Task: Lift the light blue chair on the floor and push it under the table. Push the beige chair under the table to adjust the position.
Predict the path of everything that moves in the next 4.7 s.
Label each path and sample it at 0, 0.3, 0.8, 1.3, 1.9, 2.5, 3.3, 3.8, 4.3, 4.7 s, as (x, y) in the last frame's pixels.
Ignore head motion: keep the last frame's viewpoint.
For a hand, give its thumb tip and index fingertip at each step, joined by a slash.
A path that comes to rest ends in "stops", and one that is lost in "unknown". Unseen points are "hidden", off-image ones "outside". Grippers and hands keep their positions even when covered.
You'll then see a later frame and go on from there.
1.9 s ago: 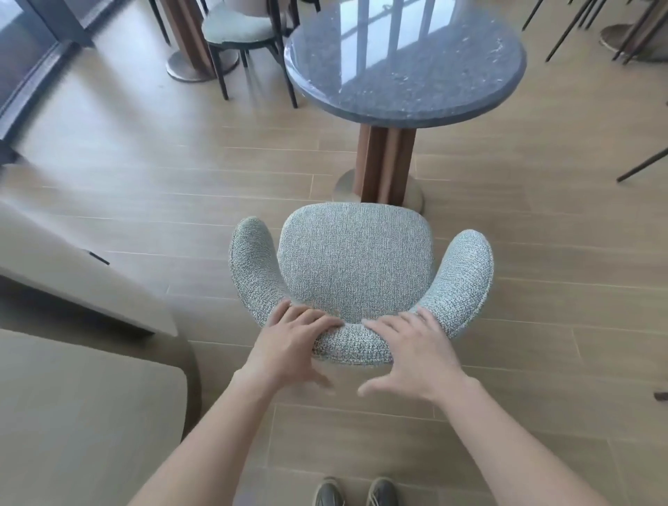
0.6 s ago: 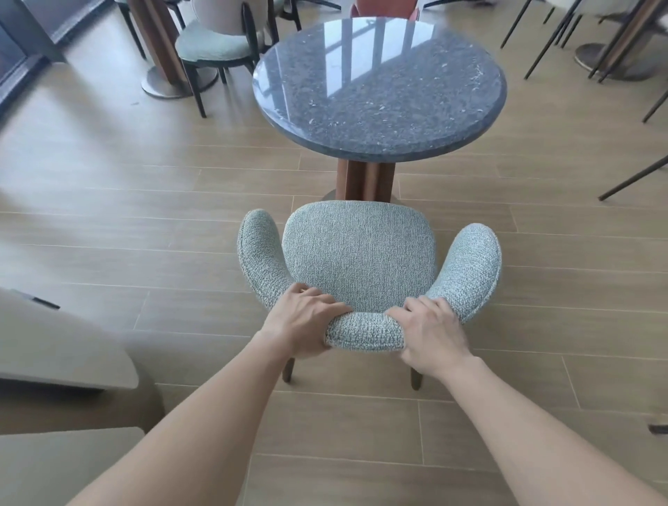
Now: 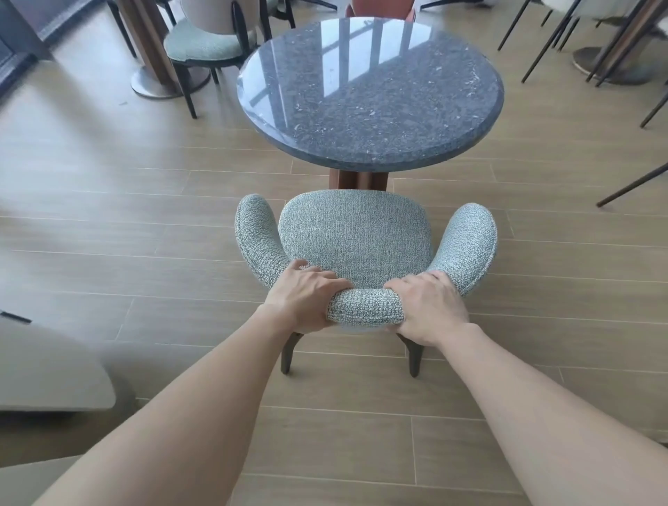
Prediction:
light blue fabric chair: (359, 256) (363, 262) (368, 275) (346, 285) (354, 293) (376, 281) (376, 281) hidden hidden hidden
left hand: (346, 318)/(354, 280) (347, 326)/(355, 293) (355, 352)/(361, 320) (313, 367)/(318, 342) (334, 397)/(342, 349) unknown
right hand: (389, 317)/(383, 281) (391, 329)/(394, 303) (399, 359)/(392, 316) (373, 373)/(356, 336) (375, 393)/(367, 348) unknown

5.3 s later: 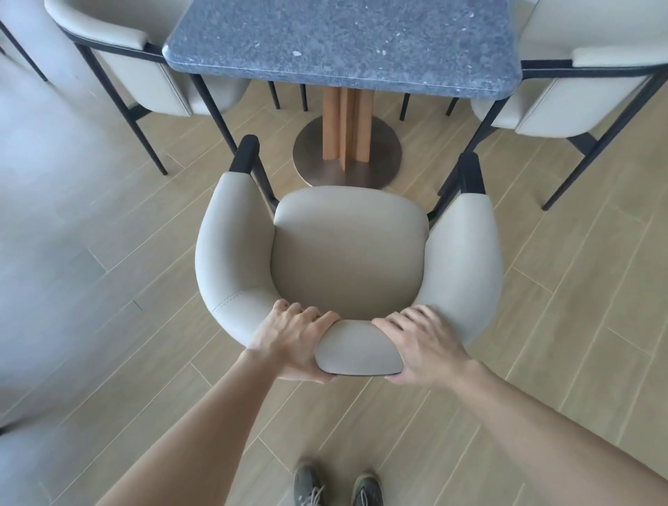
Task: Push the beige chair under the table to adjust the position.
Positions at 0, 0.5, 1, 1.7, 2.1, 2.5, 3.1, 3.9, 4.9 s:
beige armchair with black frame: (349, 271) (342, 214) (343, 180) (342, 175) (347, 198) (346, 198) (325, 198) (469, 139) (469, 139)
left hand: (336, 375)/(335, 322) (333, 274)/(331, 239) (335, 222)/(336, 192) (336, 217)/(330, 188) (338, 248)/(333, 217) (336, 250)/(324, 219) (306, 252)/(301, 225) (304, 152)/(308, 155) unknown
right hand: (386, 373)/(376, 324) (373, 274)/(364, 238) (374, 228)/(368, 195) (372, 219)/(368, 186) (377, 251)/(374, 218) (378, 253)/(368, 218) (349, 256)/(344, 220) (353, 192)/(364, 172) unknown

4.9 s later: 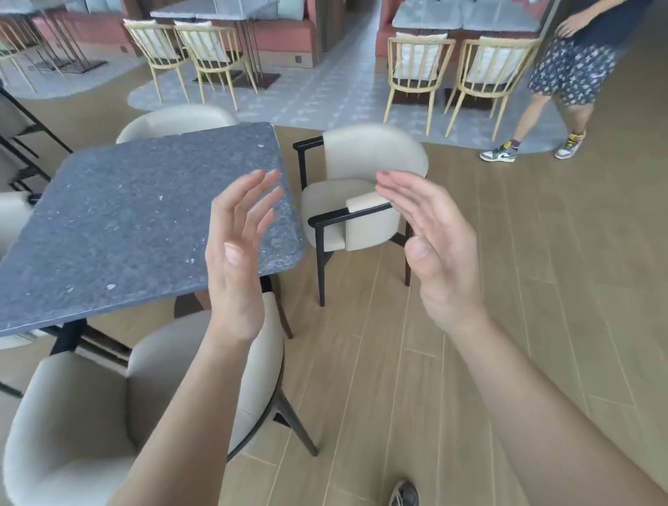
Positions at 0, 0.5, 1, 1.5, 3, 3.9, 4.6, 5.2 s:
beige armchair with black frame: (357, 193) (357, 193) (357, 193) (357, 193) (357, 193) (355, 191) (325, 197) (325, 195)
left hand: (234, 223)/(258, 171) (441, 94)/(415, 86) (482, 34)/(453, 42) (502, 20)/(469, 29) (407, 121)/(388, 141) (413, 159)/(394, 173) (380, 174)/(359, 184) (379, 179)/(359, 181)
right hand: (409, 218)/(391, 180) (513, 100)/(476, 101) (532, 29)/(500, 38) (528, 15)/(492, 27) (411, 119)/(386, 130) (400, 154)/(384, 156) (370, 162)/(355, 166) (370, 164)/(353, 168)

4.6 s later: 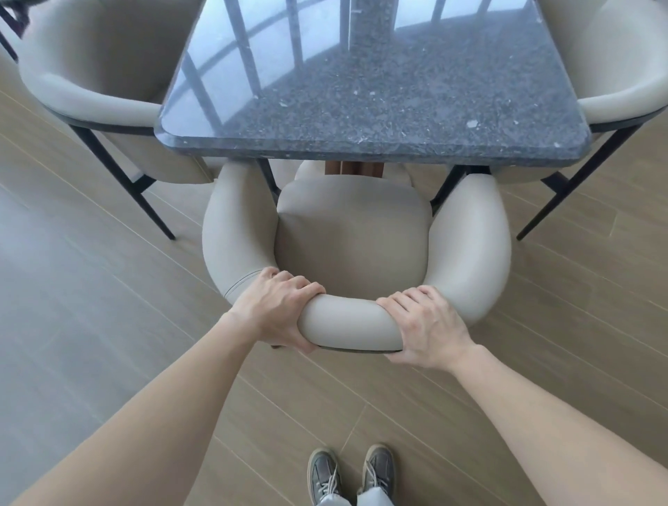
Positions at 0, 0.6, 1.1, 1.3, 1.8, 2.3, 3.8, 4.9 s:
beige armchair with black frame: (355, 250) (353, 248) (357, 295) (356, 293) (337, 269) (358, 269) (516, 206) (516, 206)
left hand: (317, 347)/(321, 296) (316, 346)/(329, 299) (319, 417)/(334, 358) (318, 414)/(326, 358) (301, 376)/(313, 324) (330, 375)/(344, 325) (347, 215)/(358, 191) unknown
right hand: (389, 352)/(387, 310) (388, 351)/(386, 308) (399, 437)/(394, 372) (399, 431)/(390, 375) (369, 384)/(367, 337) (395, 388)/(397, 344) (521, 263)/(479, 215) unknown

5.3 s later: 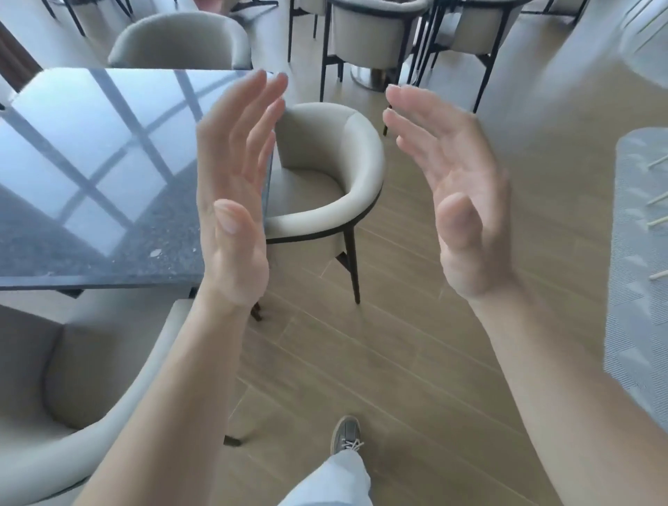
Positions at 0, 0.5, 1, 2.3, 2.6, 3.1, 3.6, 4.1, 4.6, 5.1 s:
beige armchair with black frame: (318, 177) (318, 177) (318, 177) (324, 160) (316, 162) (298, 165) (302, 163) (312, 161) (312, 159) (305, 165)
left hand: (264, 172)/(276, 95) (484, 37)/(448, 23) outside (382, 163)/(353, 160) (370, 167)/(342, 164) (344, 170)/(316, 165) (346, 169)/(319, 162) (361, 168)/(336, 162) (361, 165)/(335, 158) (353, 168)/(327, 164)
right hand: (441, 175)/(399, 99) (555, 44)/(488, 34) outside (379, 145)/(353, 149) (366, 143)/(343, 148) (344, 149)/(320, 149) (347, 148)/(324, 147) (361, 146)/(339, 146) (360, 145)/(340, 145) (350, 149)/(329, 152)

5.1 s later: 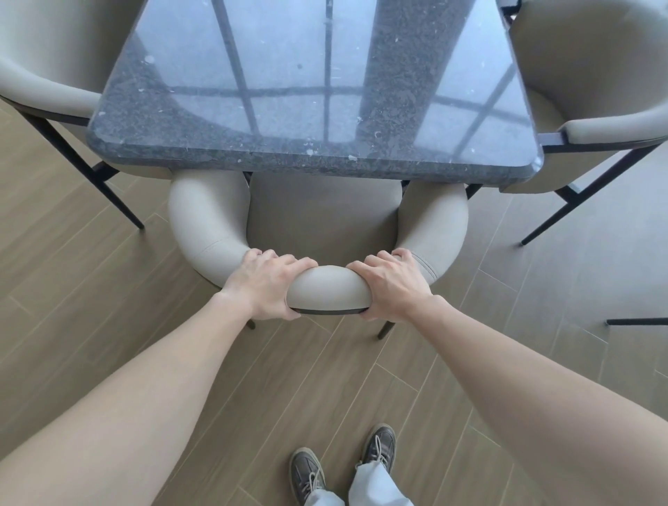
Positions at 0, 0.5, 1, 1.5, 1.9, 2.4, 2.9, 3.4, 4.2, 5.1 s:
beige armchair with black frame: (324, 232) (321, 229) (331, 230) (339, 236) stops
left hand: (302, 311)/(312, 264) (298, 306)/(310, 258) (308, 310)/(322, 262) (252, 167)/(276, 153) unknown
right hand: (357, 312)/(350, 272) (350, 308)/(346, 267) (364, 312)/(357, 271) (380, 184)/(377, 158) unknown

